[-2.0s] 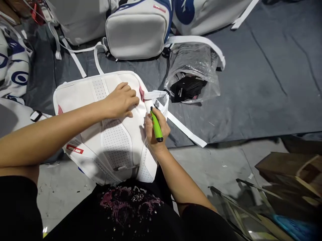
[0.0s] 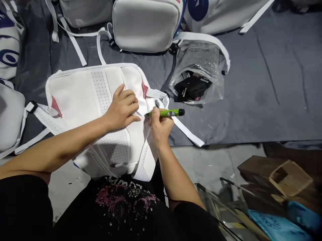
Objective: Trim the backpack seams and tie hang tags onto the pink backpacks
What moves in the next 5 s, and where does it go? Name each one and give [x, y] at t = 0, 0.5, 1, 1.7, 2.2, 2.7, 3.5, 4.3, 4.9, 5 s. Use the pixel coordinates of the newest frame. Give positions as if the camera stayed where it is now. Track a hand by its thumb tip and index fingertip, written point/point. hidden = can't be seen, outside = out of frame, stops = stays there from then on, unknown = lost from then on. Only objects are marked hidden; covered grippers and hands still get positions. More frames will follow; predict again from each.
white backpack with blue shark print: [101, 120] [100, 119] [98, 117] [98, 116] [100, 122] [64, 145] [116, 171] [126, 153] [123, 149] [124, 148]
green pen-shaped trimming tool: [167, 112] [163, 115] [162, 110] [162, 110] [159, 113] [189, 152] [129, 159] [138, 151] [135, 133] [140, 135]
left hand: [143, 119]/[134, 113] [140, 120]/[133, 117] [141, 121]/[132, 116] [141, 120]/[133, 115] [141, 118]/[135, 113] [132, 151]/[115, 141] [106, 129]/[101, 91] [125, 120]/[135, 94] [126, 118]/[132, 94] [128, 118]/[133, 93]
right hand: [154, 108]/[150, 115] [148, 110]/[147, 117] [148, 105]/[149, 117] [148, 106]/[148, 115] [146, 108]/[146, 115] [171, 142]/[160, 137] [116, 147]/[107, 138] [130, 145]/[125, 137] [126, 137]/[125, 133] [131, 136]/[129, 133]

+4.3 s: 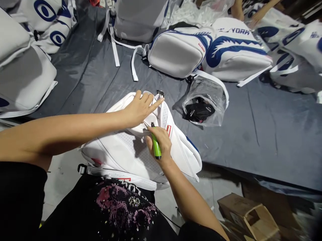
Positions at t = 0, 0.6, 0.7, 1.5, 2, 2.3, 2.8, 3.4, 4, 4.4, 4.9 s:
white backpack with blue shark print: [141, 144] [136, 141] [137, 140] [138, 137] [136, 137] [136, 136] [137, 136] [141, 137] [151, 140] [153, 141] [155, 142]
green pen-shaped trimming tool: [155, 143] [155, 128] [158, 131] [158, 130] [155, 129] [154, 129] [156, 128] [154, 128] [146, 137] [141, 131] [143, 128]
left hand: [145, 117]/[163, 99] [147, 116]/[159, 98] [149, 116]/[161, 98] [148, 116]/[159, 99] [145, 115]/[158, 99] [147, 115]/[159, 98] [144, 113]/[157, 100] [143, 114]/[157, 99] [125, 115]/[152, 98] [123, 120]/[149, 96] [123, 112]/[144, 88]
right hand: [148, 137]/[147, 128] [146, 129]/[144, 127] [151, 129]/[148, 128] [151, 128]/[147, 126] [148, 128]/[145, 126] [149, 128]/[146, 127] [148, 127]/[145, 126] [147, 126]/[147, 126] [138, 133]/[136, 133] [136, 129]/[134, 130] [138, 126]/[136, 124]

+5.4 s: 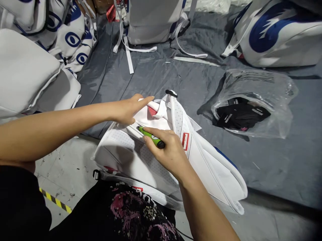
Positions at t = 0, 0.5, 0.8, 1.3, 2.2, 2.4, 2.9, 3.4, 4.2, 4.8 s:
white backpack with blue shark print: [167, 154] [168, 151] [168, 152] [165, 152] [152, 149] [146, 152] [146, 149] [147, 153] [148, 157] [141, 156]
green pen-shaped trimming tool: [151, 137] [148, 134] [143, 133] [144, 133] [145, 132] [151, 131] [205, 125] [249, 121] [174, 121] hidden
black hang tag: hidden hidden hidden hidden hidden hidden hidden [234, 116] [156, 121] [143, 131]
left hand: [133, 121]/[153, 98] [132, 120]/[154, 98] [132, 119]/[153, 99] [133, 119]/[153, 99] [133, 119]/[151, 99] [132, 117]/[149, 99] [134, 117]/[150, 98] [134, 117]/[150, 98] [136, 115]/[132, 94] [126, 135]/[127, 110]
right hand: [145, 136]/[141, 130] [142, 134]/[138, 127] [141, 133]/[137, 129] [142, 132]/[138, 127] [138, 131]/[135, 128] [143, 132]/[139, 130] [221, 119]/[231, 120] [242, 123]/[235, 121] [164, 121]/[159, 120] [148, 132]/[144, 133]

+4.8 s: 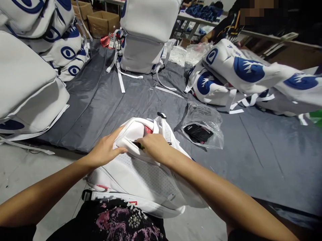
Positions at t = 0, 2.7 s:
white backpack with blue shark print: [141, 167] [188, 74]
left hand: [126, 148]/[127, 125] [185, 88]/[187, 83]
right hand: [144, 145]/[140, 146] [191, 144]/[195, 139]

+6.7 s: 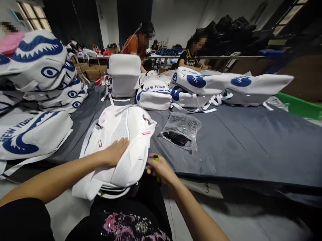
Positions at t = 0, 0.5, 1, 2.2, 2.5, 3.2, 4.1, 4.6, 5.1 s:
green pen-shaped trimming tool: [157, 169] [167, 161] [139, 160] [164, 147] [164, 145] [161, 144] [159, 142] [161, 144] [162, 149]
white backpack with blue shark print: [117, 151] [121, 148] [126, 147] [126, 140] [125, 138] [124, 135] [124, 136] [123, 138] [123, 151]
left hand: [125, 157]/[129, 143] [131, 168]/[136, 156] [129, 153]/[134, 148] [150, 148]/[146, 141] [148, 146]/[144, 144] [147, 146]/[145, 144] [147, 145]/[145, 143] [147, 147]/[145, 143] [142, 143]/[142, 138]
right hand: [146, 161]/[145, 160] [155, 150]/[153, 149] [135, 165]/[135, 154] [159, 143]/[160, 141] [155, 140]/[156, 145] [151, 140]/[152, 143] [151, 138]/[153, 143] [151, 140]/[153, 144] [153, 144]/[153, 143]

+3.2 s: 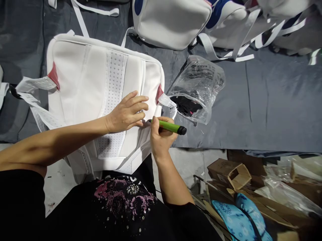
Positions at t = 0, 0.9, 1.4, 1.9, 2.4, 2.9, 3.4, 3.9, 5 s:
green pen-shaped trimming tool: [169, 126] [166, 121] [168, 123] [166, 129] outside [155, 147] [141, 135] [142, 143] [144, 106]
white backpack with blue shark print: [106, 107] [106, 108] [105, 112] [107, 130] hidden [129, 170] [133, 155] [136, 149] [131, 147]
left hand: [144, 124]/[141, 119] [144, 123]/[142, 117] [145, 125]/[141, 118] [136, 116]/[137, 110] [98, 176]/[63, 134] [124, 127]/[130, 112] [124, 113]/[130, 93] [123, 119]/[146, 86] [137, 111]/[150, 87]

